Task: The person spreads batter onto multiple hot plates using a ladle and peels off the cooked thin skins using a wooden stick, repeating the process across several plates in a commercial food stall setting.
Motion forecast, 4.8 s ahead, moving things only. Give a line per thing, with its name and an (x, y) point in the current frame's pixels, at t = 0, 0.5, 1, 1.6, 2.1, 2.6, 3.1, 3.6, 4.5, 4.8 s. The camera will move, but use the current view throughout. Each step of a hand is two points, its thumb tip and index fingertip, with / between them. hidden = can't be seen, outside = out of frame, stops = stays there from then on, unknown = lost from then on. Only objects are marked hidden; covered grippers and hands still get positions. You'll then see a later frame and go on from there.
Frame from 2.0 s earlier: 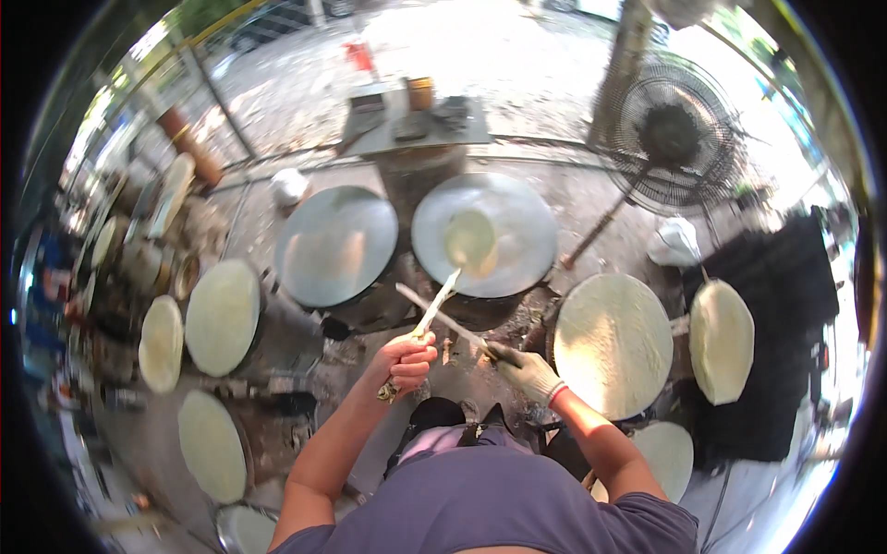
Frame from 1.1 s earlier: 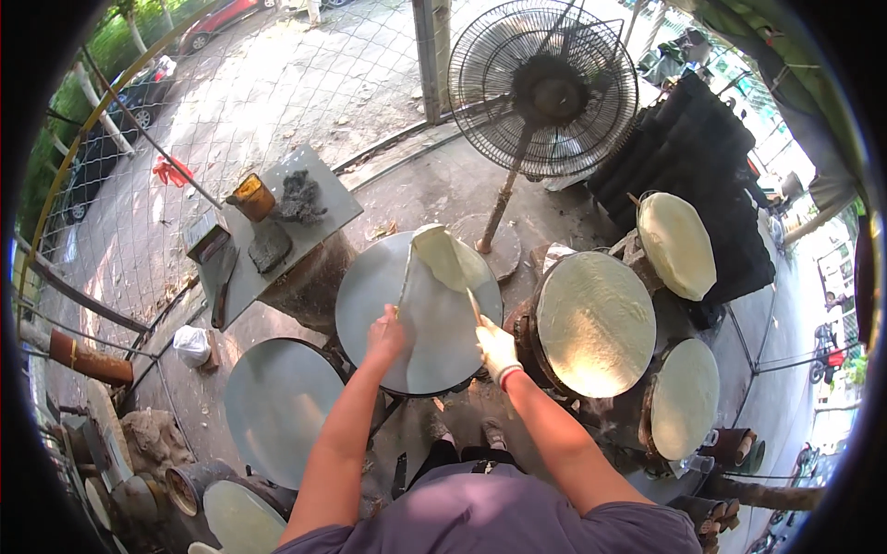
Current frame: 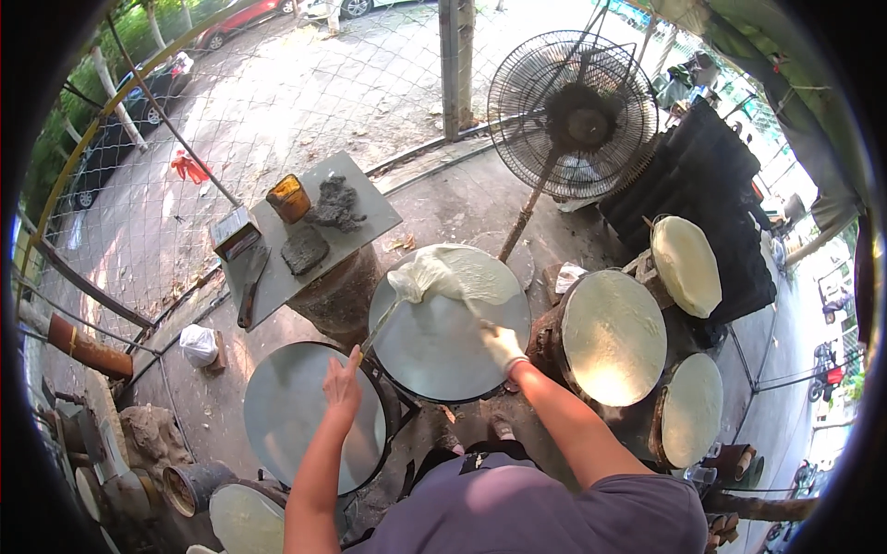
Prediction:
long-handled metal ladle: (385, 317) (373, 363) (344, 386) (387, 395) (437, 427) (440, 424) (357, 450) (319, 524) (447, 492) (450, 476)
flat wooden spreading stick: (481, 319) (452, 323) (486, 286) (485, 342) (502, 301) (498, 350) (430, 419) (472, 407) (521, 373) (513, 403)
left hand: (351, 376)/(361, 346) (353, 426)/(356, 399) (382, 439)/(366, 429) (424, 448)/(406, 439) (468, 486)/(449, 474) (459, 488)/(444, 472) (398, 513)/(384, 499) outside (479, 531)/(480, 524) (477, 518)/(479, 510)
right hand: (487, 329)/(485, 321) (478, 329)/(470, 323) (484, 295)/(480, 292) (515, 328)/(515, 335) (500, 312)/(496, 318) (522, 346)/(511, 344) (444, 426)/(441, 427) (464, 419)/(464, 417) (534, 390)/(531, 387) (539, 411)/(531, 409)

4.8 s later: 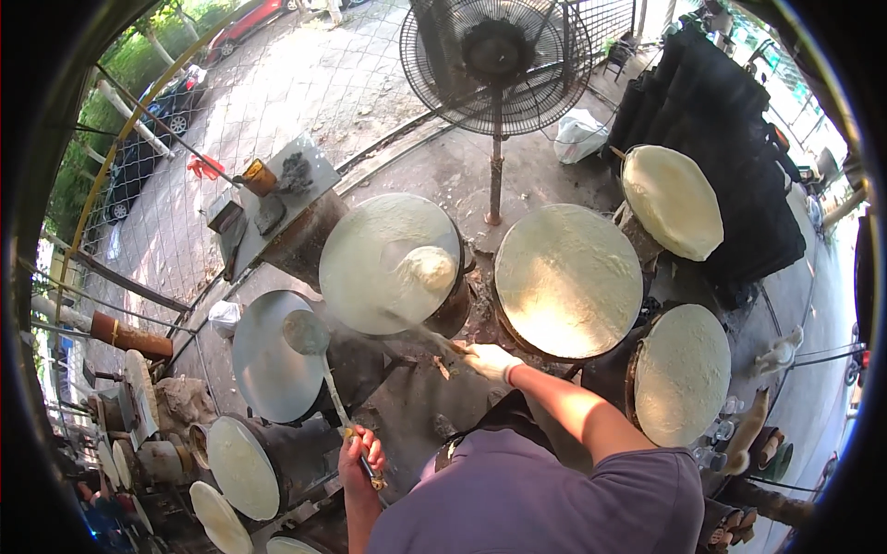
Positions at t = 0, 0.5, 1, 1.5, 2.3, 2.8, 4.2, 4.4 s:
long-handled metal ladle: (331, 388) (327, 383) (353, 376) (364, 362) (349, 330) (241, 360) (241, 365) (240, 377)
flat wooden spreading stick: (443, 341) (454, 295) (437, 278) (436, 271) (434, 305) (395, 303) (306, 328) (283, 349)
left hand: (352, 438)/(360, 432) (340, 434)/(346, 429) (363, 420)/(367, 416) (378, 400)/(377, 406) (365, 369)/(364, 377) (279, 403)/(281, 404) (250, 412)/(239, 391) (249, 429)/(239, 408)
right hand: (469, 352)/(468, 351) (455, 307)/(457, 296) (446, 288)/(448, 279) (446, 281)/(445, 274) (447, 317)/(446, 308) (404, 315)/(401, 306) (302, 339)/(307, 333) (289, 352)/(294, 349)

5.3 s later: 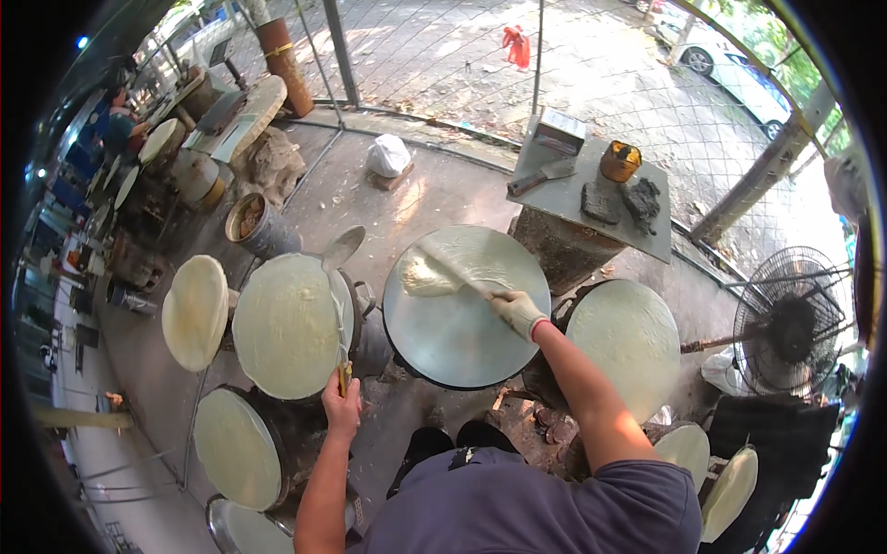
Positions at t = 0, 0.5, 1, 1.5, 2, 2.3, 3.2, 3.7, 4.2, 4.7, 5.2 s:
long-handled metal ladle: (337, 307) (299, 391) (306, 419) (327, 428) (325, 437) (304, 447) (290, 470) (346, 474) (399, 463) (374, 453) (364, 439)
flat wooden spreading stick: (482, 289) (473, 330) (477, 340) (491, 331) (516, 324) (493, 391) (436, 394) (506, 401) (500, 405) (536, 324) (541, 357)
left hand: (354, 382)/(350, 366) (344, 440)/(341, 430) (352, 461)/(348, 449) (371, 475)/(367, 461) (360, 484)/(358, 471) (327, 493)/(327, 480) (303, 515)/(305, 511) (362, 517)/(365, 512) (409, 511)/(410, 504) (385, 502)/(387, 496) (372, 487)/(375, 481)
right hand: (493, 300)/(489, 298) (498, 332)/(499, 339) (507, 329)/(516, 332) (507, 323)/(512, 331) (523, 340)/(520, 342) (493, 416)/(488, 413) (437, 416)/(438, 412) (502, 416)/(500, 411) (516, 423)/(514, 416) (537, 328)/(537, 326) (529, 378)/(530, 368)

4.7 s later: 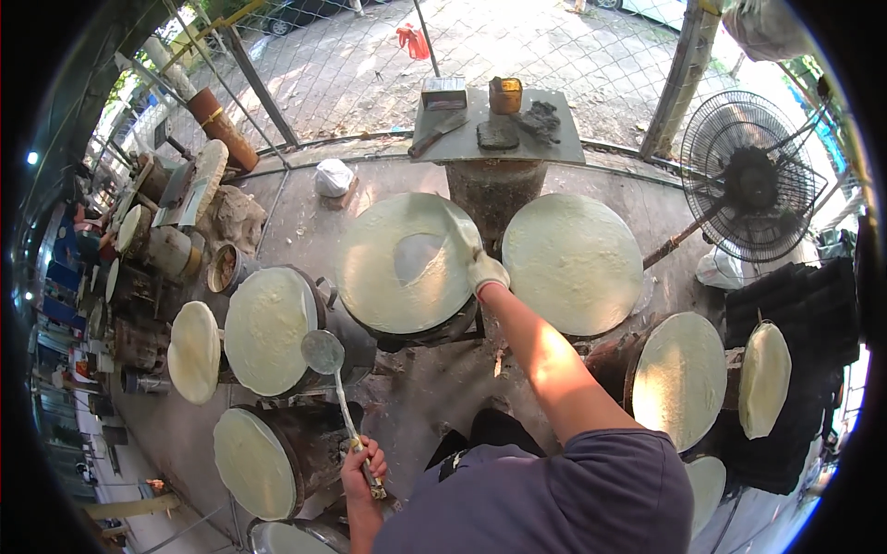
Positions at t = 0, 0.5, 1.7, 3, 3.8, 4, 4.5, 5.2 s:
long-handled metal ladle: (342, 399) (333, 389) (382, 369) (296, 475) outside outside outside (248, 507)
flat wooden spreading stick: (475, 256) (488, 283) (454, 267) (414, 327) (236, 421) (219, 434) (249, 397) (292, 266)
thin round pale crepe: (254, 464) (254, 464) (254, 464) (254, 464) (252, 471) (242, 479) (255, 452) (273, 336)
left hand: (364, 448)/(364, 442) (350, 437)/(352, 431) (398, 404)/(398, 410) (324, 497)/(325, 496) outside outside outside (263, 519)/(264, 516)
right hand: (475, 258)/(480, 259) (482, 306)/(483, 298) (470, 279)/(468, 277) (415, 347)/(418, 346) (245, 436)/(250, 433) (231, 450)/(236, 448) (253, 408)/(256, 404) (294, 284)/(309, 276)

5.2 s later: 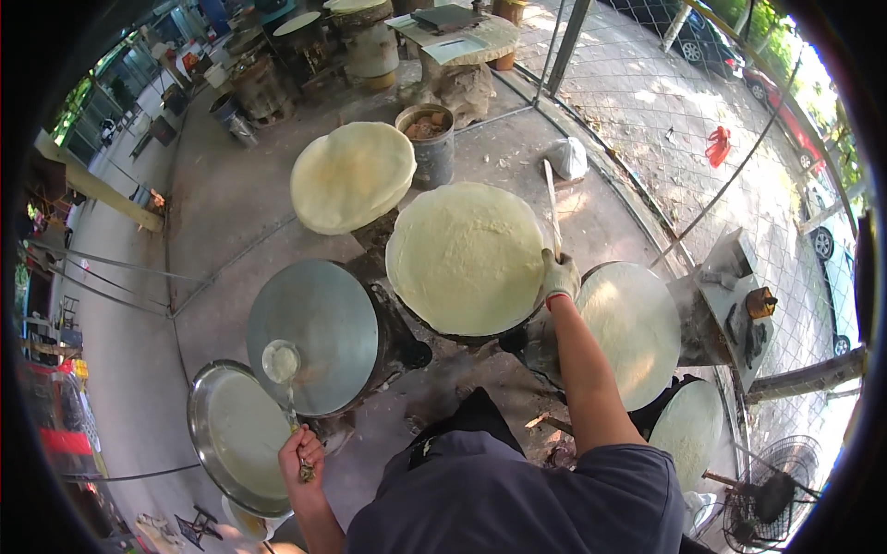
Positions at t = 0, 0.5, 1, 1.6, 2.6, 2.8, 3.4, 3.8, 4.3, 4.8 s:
long-handled metal ladle: (290, 402) (271, 419) (260, 440) (258, 447) (269, 471) (278, 471) (113, 464) (252, 439) (463, 305) (493, 250)
flat wooden spreading stick: (557, 238) (540, 209) (397, 80) (344, 206) (278, 432) (278, 446) (138, 439) (276, 393) (515, 355) (538, 320)
thin round pale crepe: (466, 259) (456, 241) (409, 197) (350, 171) stops
thin round pale crepe: (468, 251) (463, 249) (419, 202) hidden hidden hidden hidden hidden hidden hidden
left hand: (299, 428)/(303, 426) (278, 439)/(282, 438) (275, 457)/(275, 460) (274, 462)/(277, 460) (292, 489)/(293, 491) (294, 478)/(295, 484) (143, 482)/(145, 483) (266, 464)/(262, 477) (455, 361)/(446, 365) (474, 284)/(469, 275)
right hand: (548, 256)/(557, 260) (519, 206)/(522, 212) (409, 117)/(411, 117) (360, 200)/(360, 202) (283, 430)/(289, 427) (277, 449)/(290, 448) (146, 443)/(153, 448) (297, 407)/(293, 389) (538, 388)/(535, 368) (530, 333)/(541, 325)

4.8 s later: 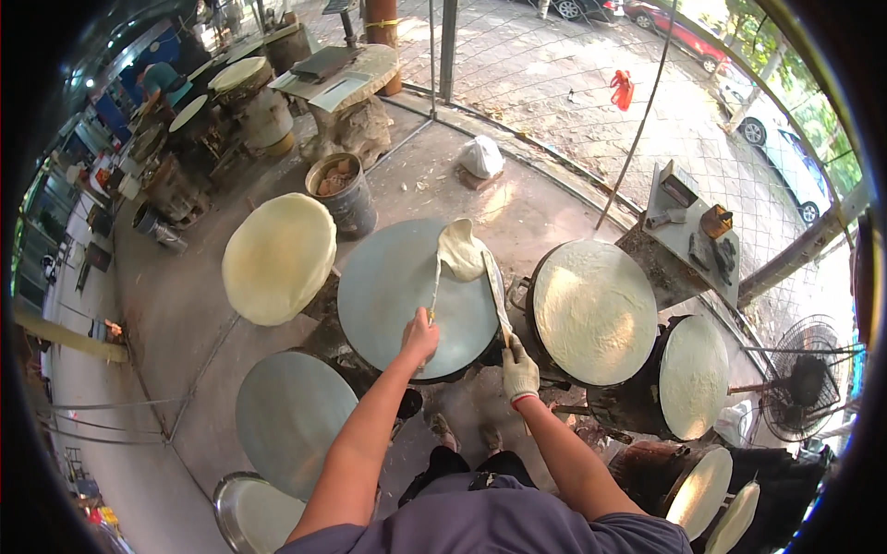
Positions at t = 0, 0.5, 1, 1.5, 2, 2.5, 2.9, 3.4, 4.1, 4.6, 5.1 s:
long-handled metal ladle: (437, 284) (391, 264) (373, 269) (342, 306) (340, 356) (309, 367) (350, 381) (413, 409) (381, 408) (240, 500) (276, 510)
flat wooden spreading stick: (506, 332) (450, 308) (473, 304) (429, 294) (450, 272) (428, 312) (448, 325) (459, 291) (497, 339) (406, 402) (428, 398)
left hand: (431, 323)/(423, 316) (375, 305)/(373, 300) (344, 321)/(342, 299) (314, 364)/(317, 334) (328, 418)/(323, 394) (355, 412)/(352, 406) (392, 430)/(378, 425) (440, 469)/(421, 458) (403, 467)/(385, 454) (281, 541)/(287, 527) (306, 547)/(311, 536)
right hand: (503, 348)/(511, 336) (460, 318)/(460, 314) (459, 308)/(459, 304) (446, 305)/(446, 302) (455, 283)/(451, 281) (445, 304)/(444, 309) (475, 307)/(481, 317) (468, 288)/(474, 295) (508, 360)/(503, 363) (402, 414)/(405, 408) (437, 410)/(439, 406)

